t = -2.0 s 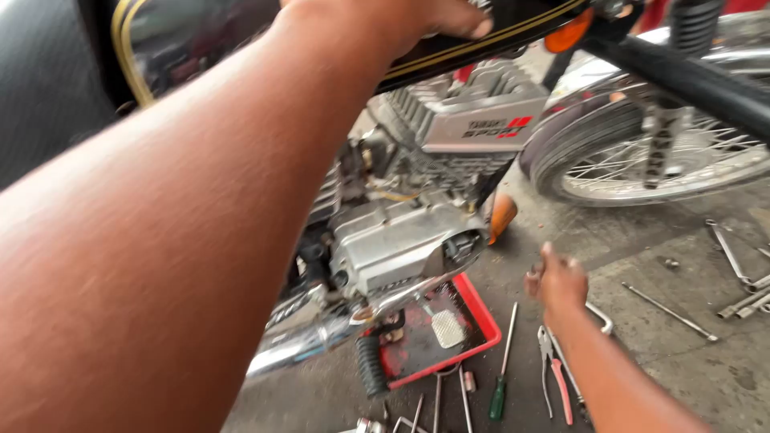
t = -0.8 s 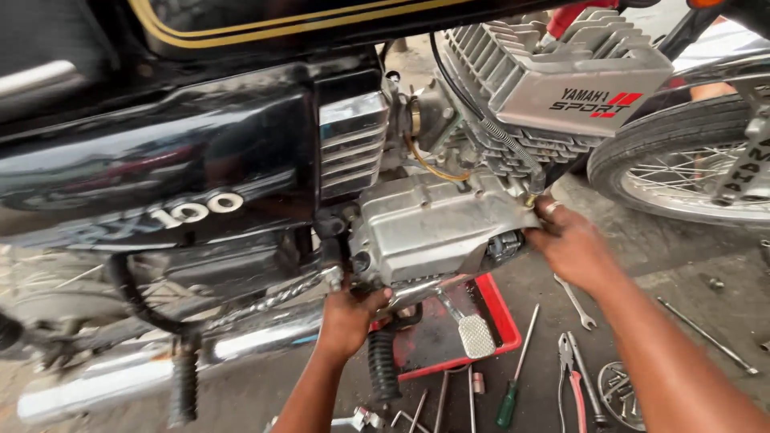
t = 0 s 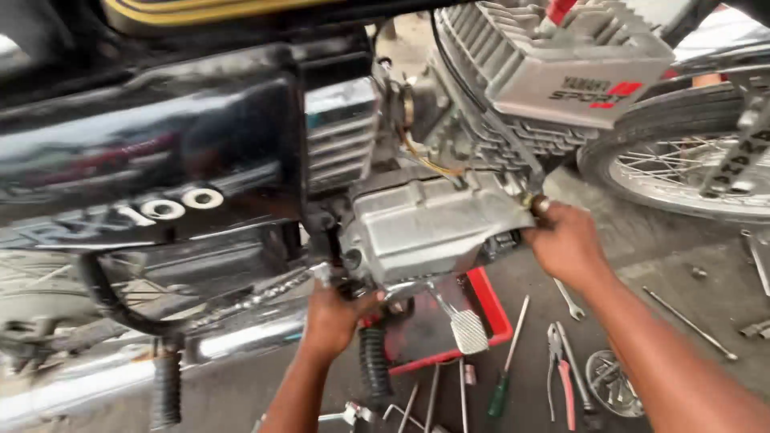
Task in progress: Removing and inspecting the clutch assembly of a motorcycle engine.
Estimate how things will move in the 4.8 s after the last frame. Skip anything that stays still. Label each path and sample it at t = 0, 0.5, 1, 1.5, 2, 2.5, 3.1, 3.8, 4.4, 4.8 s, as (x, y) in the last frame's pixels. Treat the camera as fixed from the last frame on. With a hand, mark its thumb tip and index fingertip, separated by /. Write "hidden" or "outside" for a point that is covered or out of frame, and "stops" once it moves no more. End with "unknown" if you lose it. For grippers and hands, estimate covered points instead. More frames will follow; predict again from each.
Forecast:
silver clutch cover: (433, 229) (436, 233) (438, 231) (437, 236) (441, 237) (446, 233) (441, 237) (440, 242) stops
left hand: (383, 308)/(369, 307) (381, 302)/(365, 291) (381, 307)/(365, 299) (381, 308)/(363, 300) (386, 304)/(364, 292) (388, 299)/(372, 287) (386, 302)/(371, 283) (379, 297)/(356, 275) (384, 305)/(356, 278) (385, 309)/(351, 279)
right hand: (532, 239)/(533, 218) (525, 235)/(525, 215) (526, 236)/(525, 213) (526, 236)/(524, 214) (525, 230)/(524, 210) (522, 221)/(516, 207) (521, 220)/(514, 211) (520, 227)/(511, 215) (523, 225)/(518, 210) (520, 221)/(512, 212)

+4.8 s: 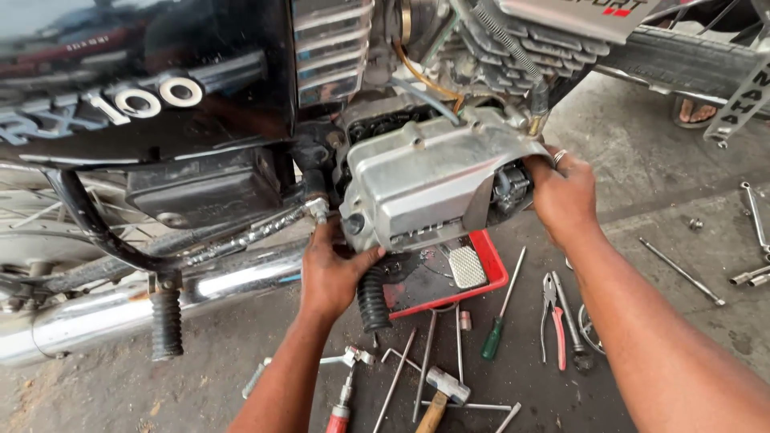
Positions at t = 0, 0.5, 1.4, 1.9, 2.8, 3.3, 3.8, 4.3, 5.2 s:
silver clutch cover: (439, 177) (441, 185) (483, 223) (507, 214) (550, 207) (577, 173) (562, 186) (547, 176) (554, 174)
left hand: (382, 249)/(345, 218) (380, 259)/(339, 227) (448, 330)/(384, 295) (466, 317)/(422, 297) (556, 335)/(509, 300) (612, 276)/(568, 257) (573, 276)/(542, 267) (565, 280)/(516, 261) (371, 235)/(354, 217)
right hand: (529, 152)/(520, 145) (539, 147)/(533, 151) (589, 142)/(596, 149) (601, 123)/(602, 106) (613, 94)/(606, 73) (632, 92)/(609, 62) (626, 123)/(606, 82) (633, 138)/(618, 93) (493, 370)/(498, 353)

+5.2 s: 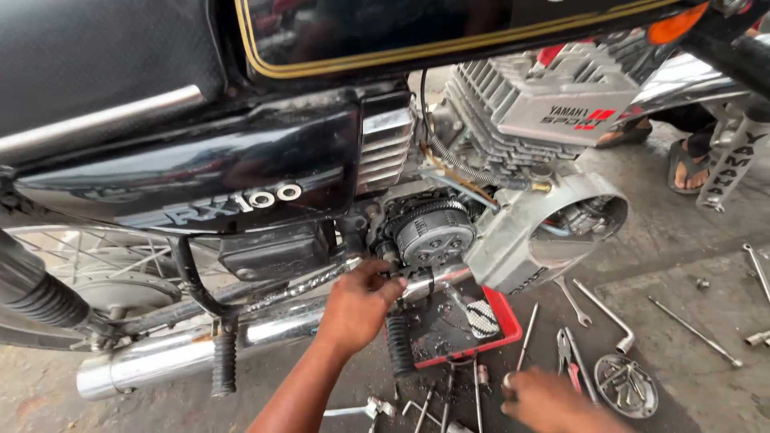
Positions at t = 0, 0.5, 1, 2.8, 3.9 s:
left hand: (401, 280)/(386, 268) (415, 295)/(406, 284) (415, 285)/(408, 270) (420, 284)/(414, 269) (422, 282)/(416, 269)

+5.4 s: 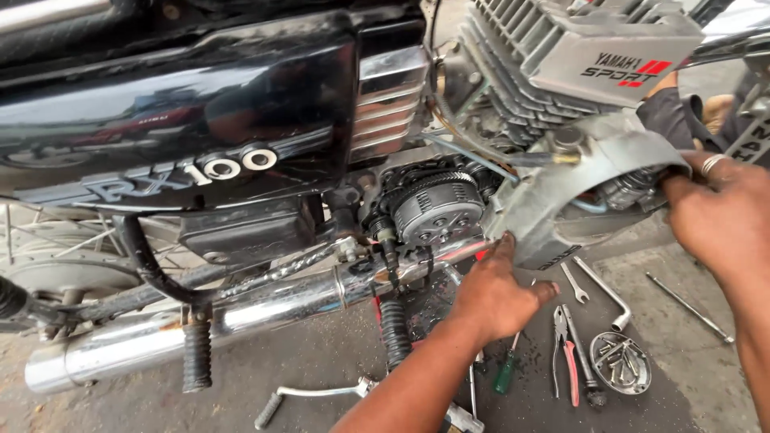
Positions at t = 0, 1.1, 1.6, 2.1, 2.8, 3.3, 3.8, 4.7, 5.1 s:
silver clutch cover: (580, 186) (558, 205) stops
dark cloth rag: hidden hidden hidden hidden hidden hidden hidden (519, 337) (468, 372)
left hand: (553, 291)/(497, 235) (406, 314)/(385, 283) (366, 309)/(350, 284) (348, 289)/(340, 266) (383, 286)/(373, 266) (468, 415)/(456, 385) (470, 324)/(477, 339) (530, 374)/(528, 356) (465, 338)/(461, 316)
right hand: (667, 174)/(673, 157) (531, 367)/(530, 378) (452, 234)/(446, 243) (451, 181)/(437, 197) (495, 258)/(484, 264) outside outside (521, 317)/(508, 337) (473, 398)/(460, 366)

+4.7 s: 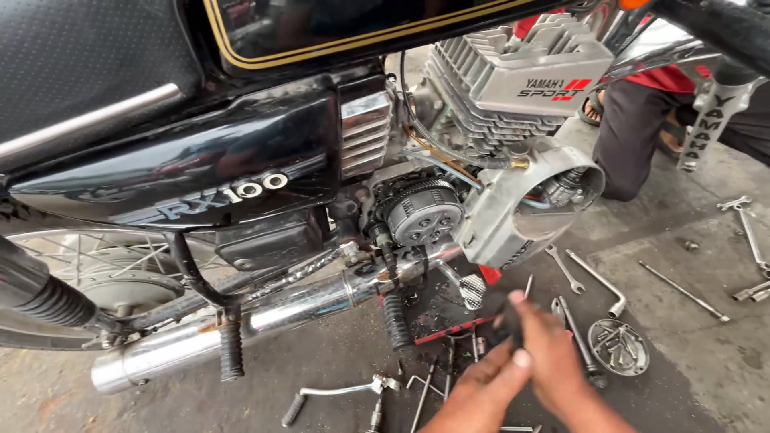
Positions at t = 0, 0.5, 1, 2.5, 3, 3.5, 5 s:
T-handle socket wrench: (475, 349) (475, 349) (475, 349) (475, 349) (475, 349) (474, 334) (472, 378)
dark cloth rag: (508, 322) (465, 358) (476, 335) hidden hidden hidden (473, 407)
left hand: (513, 347)/(517, 338) (459, 326)/(456, 309) (445, 305)/(494, 307) (395, 254)/(385, 247) (397, 253)/(393, 247) outside (479, 409)/(455, 402)
right hand: (509, 306)/(501, 326) (472, 382)/(459, 355) (479, 354)/(471, 315) unknown

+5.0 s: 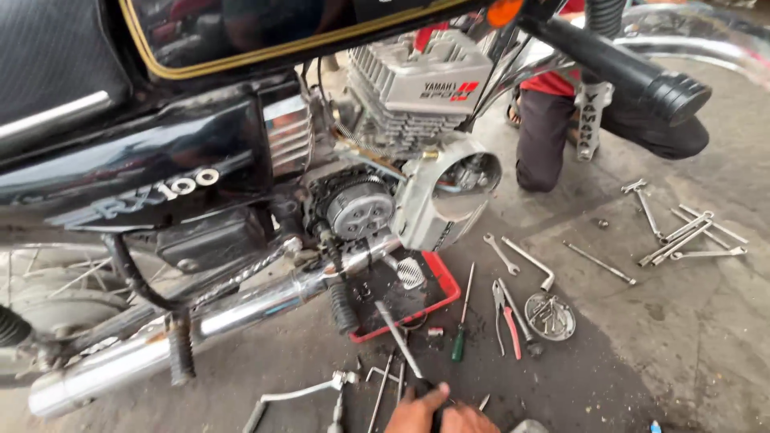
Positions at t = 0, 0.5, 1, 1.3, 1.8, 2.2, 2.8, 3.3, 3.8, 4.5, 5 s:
T-handle socket wrench: (403, 349) outside (407, 356) (398, 330) (411, 312) (410, 310) (411, 308) (401, 313) (424, 304) (415, 308) (415, 311)
dark cloth rag: (426, 395) (366, 390) hidden hidden hidden hidden hidden hidden hidden hidden hidden
left hand: (430, 394)/(411, 393) (337, 366)/(348, 367) (390, 370)/(389, 359) (402, 307)/(403, 297) (415, 293)/(417, 287) (413, 291)/(414, 281) (433, 313)/(420, 301) (445, 344)/(440, 343) (457, 346)/(460, 346) (443, 320)/(448, 318) (438, 313)/(445, 314)
right hand: (449, 409)/(456, 397) outside (496, 417)/(488, 418) (455, 370)/(434, 401) (519, 324)/(502, 327) (521, 305)/(504, 324) (515, 306)/(498, 327) (568, 295)/(533, 313) (468, 384)/(459, 376) (453, 397)/(459, 357) (462, 383)/(456, 340)

